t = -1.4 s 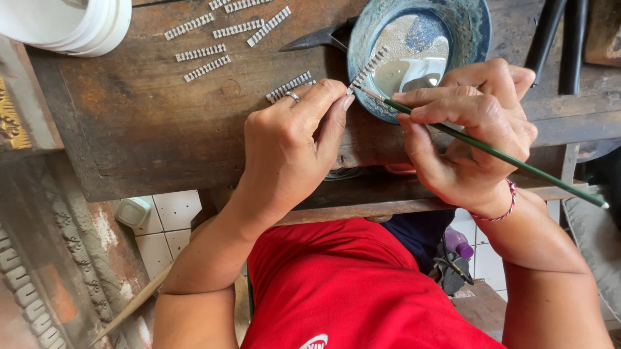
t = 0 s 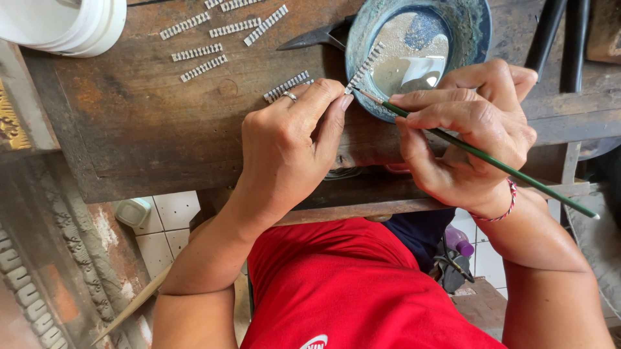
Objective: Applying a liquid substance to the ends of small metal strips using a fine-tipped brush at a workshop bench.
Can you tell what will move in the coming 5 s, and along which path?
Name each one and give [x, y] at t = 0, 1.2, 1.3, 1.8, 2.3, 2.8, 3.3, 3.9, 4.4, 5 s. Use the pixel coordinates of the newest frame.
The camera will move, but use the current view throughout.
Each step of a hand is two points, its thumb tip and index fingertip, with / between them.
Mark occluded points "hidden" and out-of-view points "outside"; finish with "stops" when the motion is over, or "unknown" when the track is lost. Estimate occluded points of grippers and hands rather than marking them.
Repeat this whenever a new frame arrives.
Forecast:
green fine-tipped paintbrush: [477, 153] [475, 154] [476, 154] [477, 157] [471, 157] [475, 157] [504, 115] [539, 44] [537, 46] [485, 154]
right hand: [409, 111]/[413, 124] [410, 110]/[415, 123] [409, 109]/[415, 122] [410, 112]/[415, 125] [409, 109]/[408, 122] [408, 110]/[413, 123] [446, 97]/[498, 90] [483, 37]/[510, 39] [483, 36]/[510, 41] [411, 115]/[422, 129]

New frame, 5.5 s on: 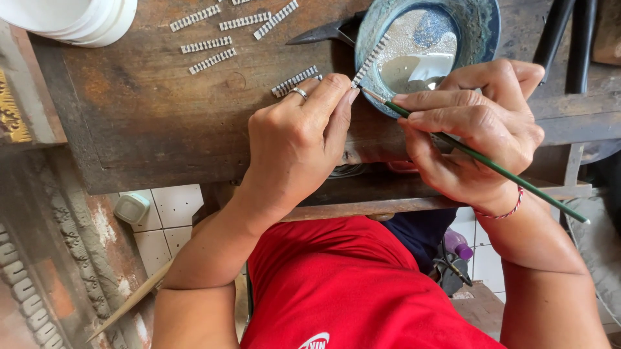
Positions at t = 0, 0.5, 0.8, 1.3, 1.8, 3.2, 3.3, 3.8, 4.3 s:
green fine-tipped paintbrush: [475, 154] [470, 156] [469, 156] [469, 157] [469, 158] [478, 158] [491, 151] [479, 156] [476, 156]
right hand: [413, 112]/[413, 119] [412, 115]/[408, 120] [411, 116]/[408, 120] [411, 123]/[408, 119] [412, 123]/[411, 123] [418, 117]/[417, 121] [423, 108]/[428, 118] [417, 112]/[418, 122] [415, 115]/[416, 122]

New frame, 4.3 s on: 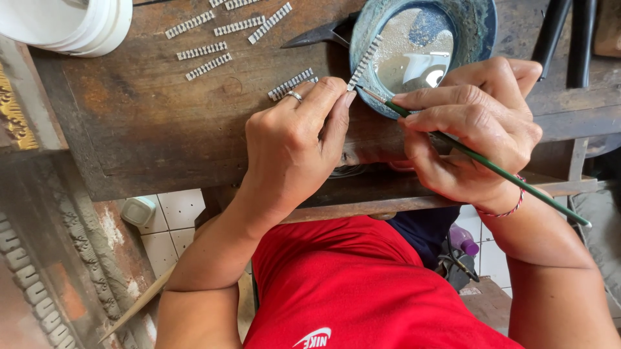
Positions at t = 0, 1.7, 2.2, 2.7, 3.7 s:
green fine-tipped paintbrush: [474, 155] hidden [463, 44] [465, 41] [469, 33]
small segmented metal strip: [365, 62] [372, 83] [376, 86] [367, 86] [369, 86]
left hand: [344, 90]/[343, 93] [349, 109]/[346, 117] [354, 113]/[350, 120] [344, 111]/[342, 121] [343, 111]/[342, 120]

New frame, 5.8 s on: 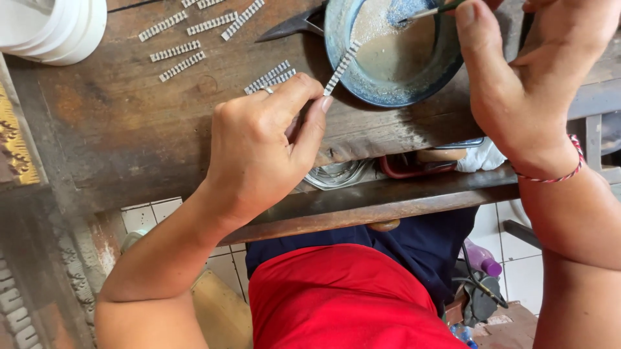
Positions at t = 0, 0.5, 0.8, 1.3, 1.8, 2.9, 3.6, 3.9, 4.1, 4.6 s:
green fine-tipped paintbrush: [448, 7] [447, 7] [452, 8] [488, 71] [480, 115] [475, 115] stops
right hand: outside outside outside/[532, 4] [422, 66]/[450, 67] [395, 91]/[420, 100] [389, 88]/[411, 98] [390, 87]/[411, 96] [388, 87]/[408, 96] [390, 87]/[410, 94] [388, 88]/[405, 95]

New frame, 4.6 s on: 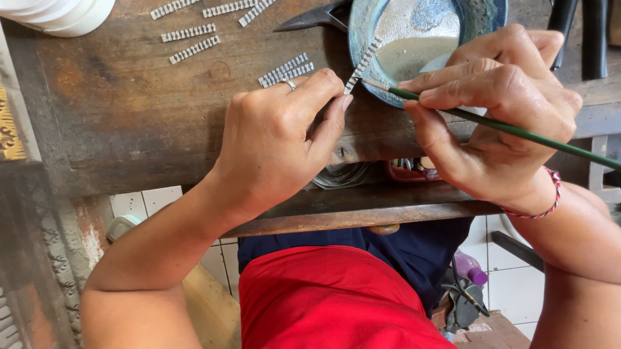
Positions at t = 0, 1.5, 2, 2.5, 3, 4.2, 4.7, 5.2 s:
right hand: [413, 91]/[429, 100] [415, 88]/[429, 97] [425, 86]/[442, 99] [422, 82]/[438, 99] [418, 80]/[430, 100] [429, 82]/[432, 100] stops

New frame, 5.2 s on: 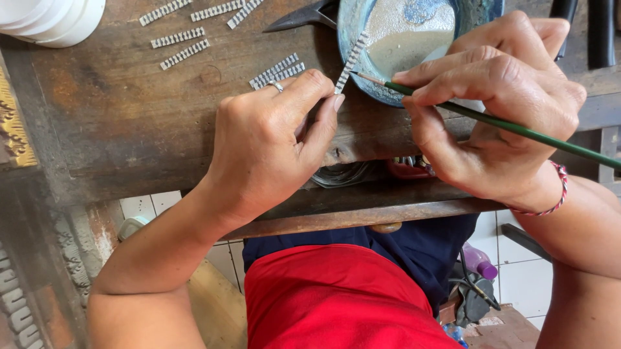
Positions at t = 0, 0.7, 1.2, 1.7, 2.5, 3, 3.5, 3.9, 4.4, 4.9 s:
green fine-tipped paintbrush: [492, 120] [489, 120] [517, 79] [534, 10] [497, 107] [496, 120] [493, 119] stops
right hand: [416, 78]/[424, 97] [413, 78]/[420, 97] [459, 62]/[539, 38] [477, 8]/[507, 2] [413, 78]/[428, 95] [406, 88]/[417, 100] [404, 81]/[415, 99] [416, 87]/[421, 97] [411, 84]/[422, 99] [407, 78]/[415, 99]

